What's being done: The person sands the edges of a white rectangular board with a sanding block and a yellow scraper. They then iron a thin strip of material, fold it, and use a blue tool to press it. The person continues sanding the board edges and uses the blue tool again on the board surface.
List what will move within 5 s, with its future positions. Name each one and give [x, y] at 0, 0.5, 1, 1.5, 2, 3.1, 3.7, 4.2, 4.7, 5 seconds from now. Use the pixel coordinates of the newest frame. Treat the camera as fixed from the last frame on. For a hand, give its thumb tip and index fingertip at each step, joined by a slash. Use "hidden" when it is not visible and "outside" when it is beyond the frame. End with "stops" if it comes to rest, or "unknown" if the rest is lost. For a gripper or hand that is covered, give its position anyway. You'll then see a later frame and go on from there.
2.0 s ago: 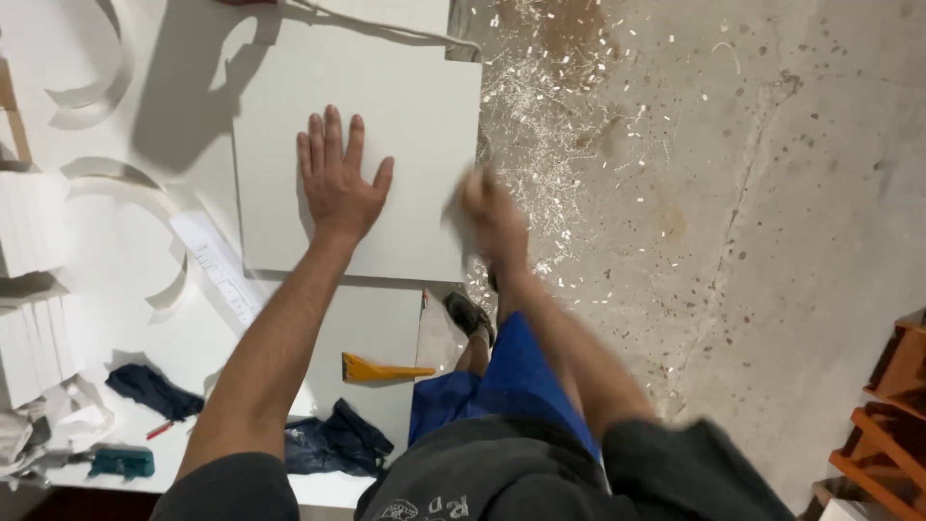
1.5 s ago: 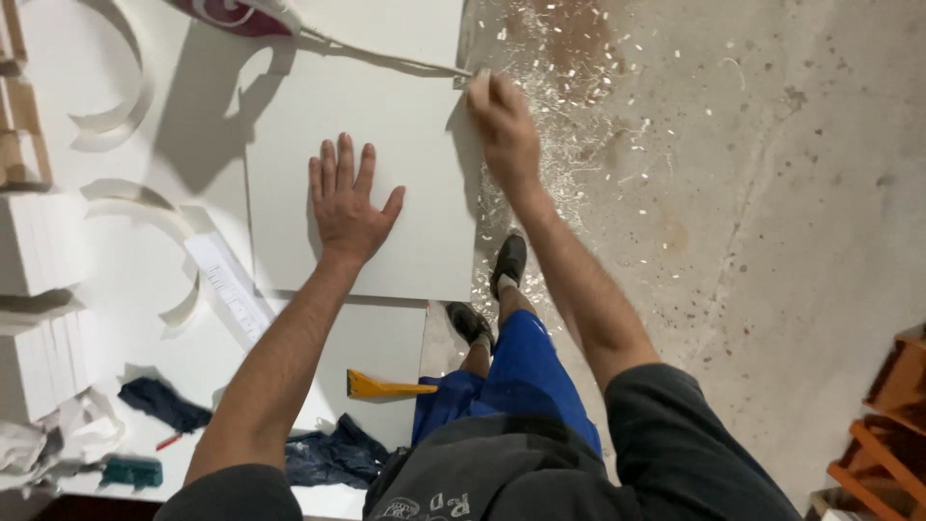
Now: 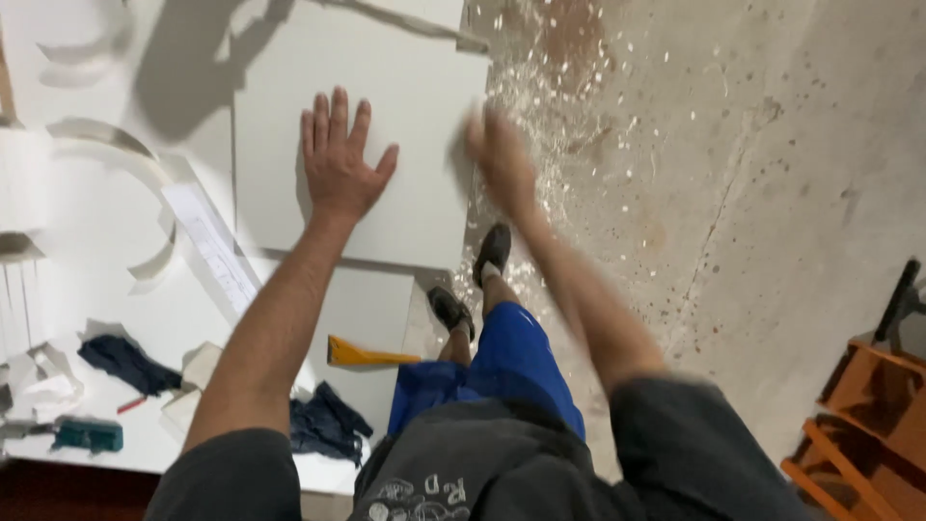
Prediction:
brown sanding block: [475, 133] [461, 184] [468, 33] [353, 297] [358, 302] stops
right hand: [487, 140]/[467, 119] [450, 202]/[450, 188] [465, 51]/[459, 50] [347, 315]/[341, 306] [438, 153]/[461, 127] [451, 266]/[455, 262] [463, 205]/[463, 205] [470, 127]/[476, 125] [482, 63]/[486, 68] [468, 114]/[476, 115]

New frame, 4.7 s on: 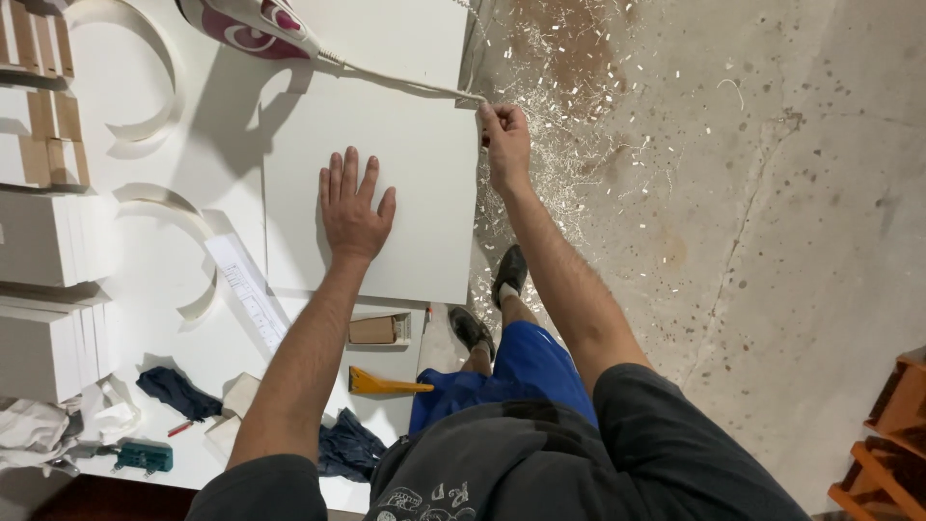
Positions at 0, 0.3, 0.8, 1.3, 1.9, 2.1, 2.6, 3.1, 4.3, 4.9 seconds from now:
white rectangular board: [370, 192] [370, 194] [371, 199] [372, 199] [371, 189] [370, 190] [366, 200] [272, 239] [374, 220] [385, 203]
left hand: [391, 187]/[374, 159] [392, 187]/[374, 159] [393, 184]/[375, 157] [394, 186]/[375, 158] [393, 186]/[375, 158] [391, 185]/[374, 157] [310, 182]/[257, 176] [135, 213]/[168, 171] [380, 188]/[359, 167] [418, 181]/[394, 150]
right hand: [484, 106]/[489, 109] [472, 154]/[481, 152] [462, 295]/[466, 273] [471, 239]/[472, 233] [457, 106]/[457, 128] [438, 217]/[454, 217] [471, 233]/[471, 242] [465, 238]/[496, 207] [480, 184]/[494, 186] outside

